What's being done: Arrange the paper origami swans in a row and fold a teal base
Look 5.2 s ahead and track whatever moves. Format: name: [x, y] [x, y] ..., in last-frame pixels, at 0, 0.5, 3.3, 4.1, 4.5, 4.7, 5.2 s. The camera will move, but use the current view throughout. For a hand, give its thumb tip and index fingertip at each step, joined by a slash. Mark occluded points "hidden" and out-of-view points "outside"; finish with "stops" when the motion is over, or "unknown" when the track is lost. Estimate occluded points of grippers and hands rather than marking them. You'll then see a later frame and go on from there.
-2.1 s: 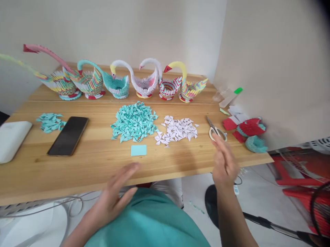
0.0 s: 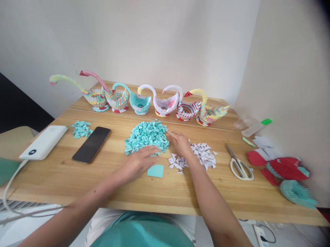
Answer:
left hand: [153, 164]/[161, 160] [150, 152]/[152, 137] [137, 131]/[140, 128] [137, 131]/[140, 128] [140, 133]/[141, 128] [141, 135]/[141, 128] [135, 130]/[136, 127]

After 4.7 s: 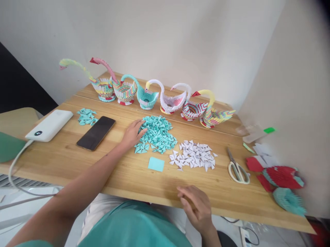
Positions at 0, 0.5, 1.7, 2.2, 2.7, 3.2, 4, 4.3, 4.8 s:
teal origami bowl-shaped base: [288, 200] [288, 200] [291, 188] [200, 151] [169, 136] [168, 134] [165, 137] stops
left hand: [146, 128]/[145, 122] [140, 123]/[141, 120] [138, 122]/[137, 116] [185, 150]/[184, 135] [165, 136]/[167, 123] [161, 131]/[163, 122] [157, 128]/[168, 130] [157, 127]/[169, 129] [152, 126]/[162, 123]
right hand: [187, 198]/[181, 188] [329, 216]/[308, 209] [308, 201]/[297, 195] [202, 161]/[196, 156] [175, 148]/[178, 128] [170, 141]/[174, 120] [171, 141]/[169, 125] [165, 145]/[179, 122] [162, 148]/[178, 123]

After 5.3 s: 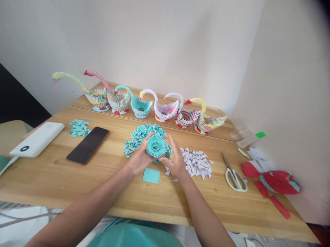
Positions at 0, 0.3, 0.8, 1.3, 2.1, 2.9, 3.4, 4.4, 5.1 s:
teal origami bowl-shaped base: [157, 146] [157, 150] [158, 151] [156, 147] [178, 138] [177, 138] [178, 138] [178, 137] [171, 139]
left hand: [148, 139]/[153, 131] [154, 142]/[158, 135] [153, 142]/[158, 136] [147, 136]/[156, 134] [147, 136]/[155, 133] [171, 207]/[170, 209] [163, 196]/[161, 195] [163, 195]/[158, 195] [156, 158]/[160, 152]
right hand: [158, 158]/[167, 134] [165, 148]/[162, 139] [167, 146]/[162, 143] [157, 159]/[168, 132] [175, 144]/[184, 126] [180, 144]/[178, 137] [174, 143]/[175, 142] [172, 142]/[173, 140] [176, 148]/[171, 140]

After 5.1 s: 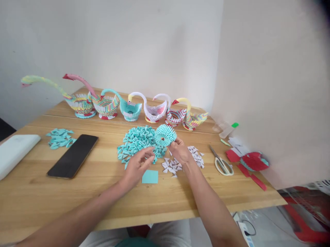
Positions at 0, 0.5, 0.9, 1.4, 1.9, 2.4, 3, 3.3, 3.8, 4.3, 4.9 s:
teal origami bowl-shaped base: [165, 136] [155, 145] [155, 144] [167, 137] [167, 137] [167, 137] [167, 137] [167, 137] [167, 136] [157, 140] [150, 144]
left hand: [153, 157]/[156, 150] [150, 149]/[145, 137] [148, 148]/[144, 136] [147, 147]/[144, 138] [150, 151]/[150, 149] [150, 153]/[152, 151] [150, 153]/[153, 152] [150, 153]/[153, 152] [151, 153]/[152, 152] [151, 152]/[146, 137] [150, 152]/[145, 136]
right hand: [171, 143]/[165, 137] [163, 150]/[155, 144] [165, 148]/[156, 144] [166, 144]/[165, 140] [178, 136]/[177, 129] [178, 137]/[176, 129] [179, 136]/[176, 129] [174, 138]/[171, 131] [168, 142]/[164, 138] [160, 146]/[158, 140] [151, 153]/[150, 145]

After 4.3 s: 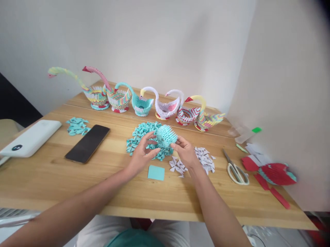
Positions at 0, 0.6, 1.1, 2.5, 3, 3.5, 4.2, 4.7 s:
teal origami bowl-shaped base: [166, 137] [159, 141] [162, 138] [159, 141] [161, 141] [161, 141] [155, 142] [146, 134]
left hand: [160, 149]/[155, 133] [159, 149]/[155, 132] [154, 143]/[153, 131] [158, 148]/[155, 133] [158, 150]/[157, 135] [158, 150]/[160, 137] [156, 143]/[152, 131] [140, 128]/[146, 126]
right hand: [169, 143]/[167, 138] [160, 149]/[159, 142] [167, 144]/[162, 137] [159, 152]/[157, 145] [162, 149]/[159, 144] [164, 148]/[159, 145] [156, 154]/[153, 152] [183, 136]/[177, 132]

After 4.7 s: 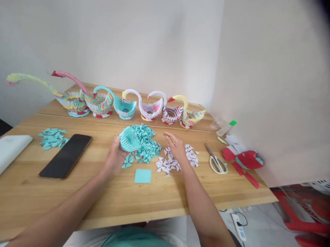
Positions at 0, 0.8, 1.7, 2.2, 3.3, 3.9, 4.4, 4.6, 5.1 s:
teal origami bowl-shaped base: [129, 139] [133, 140] [138, 143] [138, 143] [131, 137] [130, 137] [138, 138] [141, 139] [138, 143]
left hand: [120, 134]/[129, 131] [123, 135]/[130, 129] [142, 152]/[134, 134] [141, 151]/[135, 133] [119, 134]/[139, 138] [120, 133]/[139, 140] [123, 135]/[142, 139] [133, 143]/[138, 134] [136, 146]/[138, 139]
right hand: [166, 136]/[162, 133] [159, 145]/[157, 144] [158, 142]/[155, 143] [159, 141]/[156, 144] [160, 141]/[156, 141] [158, 141]/[154, 135] [139, 148]/[139, 145] [143, 147]/[143, 144] [140, 151]/[140, 147]

